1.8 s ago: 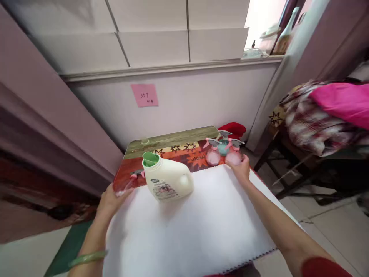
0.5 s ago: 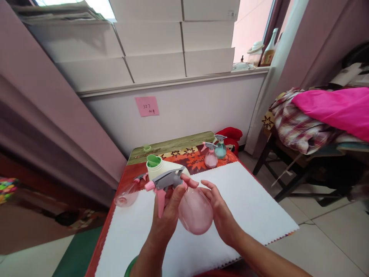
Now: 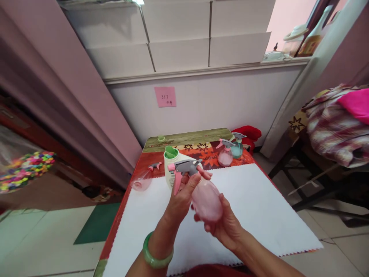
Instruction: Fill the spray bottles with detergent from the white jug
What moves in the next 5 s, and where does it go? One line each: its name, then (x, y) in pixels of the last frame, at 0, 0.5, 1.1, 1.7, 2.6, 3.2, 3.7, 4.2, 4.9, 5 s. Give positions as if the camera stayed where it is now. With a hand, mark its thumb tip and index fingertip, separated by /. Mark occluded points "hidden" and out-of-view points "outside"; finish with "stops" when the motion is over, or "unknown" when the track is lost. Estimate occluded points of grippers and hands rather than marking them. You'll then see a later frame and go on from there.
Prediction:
pink spray bottle body: (207, 202) (203, 196) (203, 193) (214, 176) (200, 160) (192, 149) (191, 148) (187, 146) (174, 137) (171, 137)
grey and pink spray head: (186, 167) (177, 159) (173, 155) (46, 178) (116, 193) stops
left hand: (197, 175)/(204, 173) (186, 164)/(196, 163) (182, 158)/(193, 158) (52, 172)/(76, 160) (130, 193)/(128, 190) (130, 195)/(131, 192) (131, 195)/(131, 194) (129, 195)/(132, 195) (129, 196)/(135, 197) (130, 195)/(135, 196)
right hand: (219, 194)/(199, 196) (218, 184)/(192, 196) (216, 181)/(194, 191) (224, 172)/(213, 169) unknown

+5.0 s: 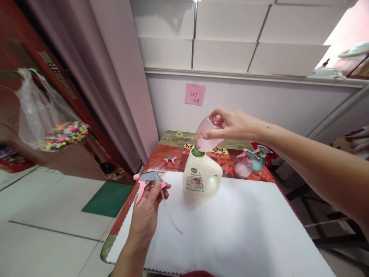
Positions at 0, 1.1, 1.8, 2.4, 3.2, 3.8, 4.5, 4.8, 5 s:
pink spray bottle body: (209, 134) (208, 133) (209, 131) (212, 132) (248, 197) (241, 199) (240, 201) (237, 200) (236, 198)
grey and pink spray head: (149, 178) (151, 178) (153, 178) (155, 177) (155, 148) (199, 157) (202, 160) stops
left hand: (161, 181)/(162, 183) (163, 182)/(162, 183) (164, 182)/(165, 183) (166, 181)/(167, 183) (160, 142)/(167, 147) (210, 159)/(213, 160) (214, 163)/(217, 163) (218, 165)/(220, 165) (214, 164)/(220, 166)
right hand: (203, 136)/(210, 121) (199, 136)/(209, 121) (201, 135)/(211, 120) (204, 135)/(212, 120) (265, 205)/(252, 181) (246, 223)/(254, 189) (225, 209)/(258, 212) (226, 204)/(247, 205) (222, 205)/(251, 198)

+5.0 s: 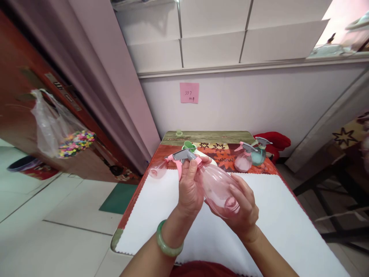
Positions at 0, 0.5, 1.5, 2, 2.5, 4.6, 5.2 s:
pink spray bottle body: (220, 190) (215, 195) (207, 199) (204, 206) (193, 201) (174, 155) (174, 151)
grey and pink spray head: (183, 155) (182, 158) (177, 161) (177, 160) (173, 159) (186, 150) (184, 149)
pink spray bottle with grey trigger: (157, 170) (157, 170) (157, 170) (157, 170) (157, 170) (157, 170) (171, 161)
left hand: (195, 159)/(201, 160) (193, 167)/(201, 162) (186, 168)/(195, 164) (184, 169)/(196, 167) (188, 213)/(188, 182) (180, 148)/(175, 141) (171, 167)/(171, 157)
right hand: (210, 198)/(229, 189) (232, 181)/(200, 200) (226, 185)/(195, 207) (219, 212)/(204, 191) (215, 196)/(187, 197) (205, 215)/(205, 214) (205, 215)/(205, 213)

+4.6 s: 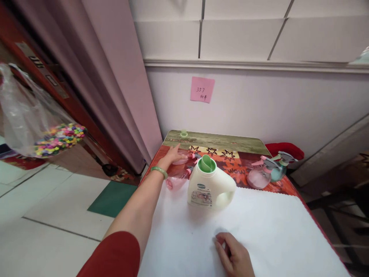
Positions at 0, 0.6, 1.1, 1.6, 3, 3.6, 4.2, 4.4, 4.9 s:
pink spray bottle body: (258, 178) (258, 178) (258, 178) (263, 177) (246, 243) (244, 239) (247, 219) (257, 194) (242, 172)
grey and pink spray head: (267, 162) (267, 162) (267, 162) (280, 165) (222, 196) (212, 188) (87, 185) (103, 193) (117, 212)
pink spray bottle with grey trigger: (176, 182) (178, 170) (177, 172) stops
left hand: (187, 154)/(181, 145) (177, 177)/(176, 164) (170, 181)/(151, 163) (157, 201)/(142, 183) (243, 211)/(241, 197) (226, 198)/(233, 189) (97, 173)/(123, 167) (111, 185)/(130, 184) (126, 211)/(140, 200)
right hand: (218, 245)/(217, 243) (219, 247)/(217, 242) (267, 183)/(281, 182) (260, 175)/(275, 174) outside/(249, 214) (242, 275)/(251, 216) (244, 245)/(267, 215) (255, 220)/(276, 188) (249, 199)/(255, 162)

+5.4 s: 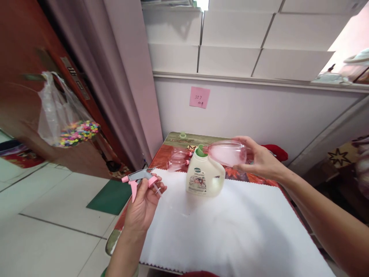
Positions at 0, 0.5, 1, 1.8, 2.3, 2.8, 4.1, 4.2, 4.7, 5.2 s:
pink spray bottle body: (227, 153) (225, 148) (222, 140) (213, 133) (215, 132) (241, 151) (224, 197) (224, 199) (225, 205) (230, 202)
grey and pink spray head: (139, 177) (139, 179) (140, 179) (140, 180) (142, 179) (146, 164) (190, 161) (190, 162) (193, 164) (191, 160)
left hand: (148, 178)/(154, 176) (147, 180)/(153, 177) (148, 180)/(152, 178) (148, 181)/(152, 178) (151, 183)/(155, 179) (153, 161)/(159, 164) (201, 165)/(202, 164) (202, 167)/(205, 165) (204, 171)/(209, 169) (200, 168)/(208, 164)
right hand: (236, 166)/(232, 141) (234, 157)/(226, 134) (229, 147)/(221, 125) (213, 136)/(206, 118) (217, 135)/(211, 117) (251, 151)/(240, 152) (218, 210)/(232, 201) (215, 215)/(233, 201) (237, 193)/(205, 212) unknown

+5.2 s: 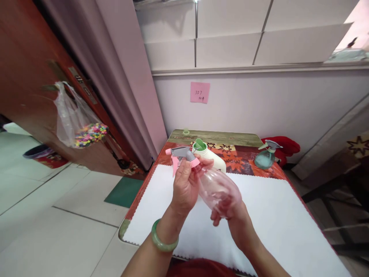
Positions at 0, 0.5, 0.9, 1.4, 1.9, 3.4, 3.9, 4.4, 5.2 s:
pink spray bottle body: (219, 192) (210, 191) (217, 200) (207, 199) (205, 198) (173, 165) (176, 161) (179, 158) (179, 158)
grey and pink spray head: (183, 153) (178, 154) (182, 156) (179, 154) (177, 162) (187, 163) hidden hidden hidden
left hand: (191, 161)/(200, 157) (190, 161)/(195, 159) (191, 163)/(200, 160) (185, 162)/(194, 158) (191, 189)/(196, 171) (174, 174)/(167, 158) unknown

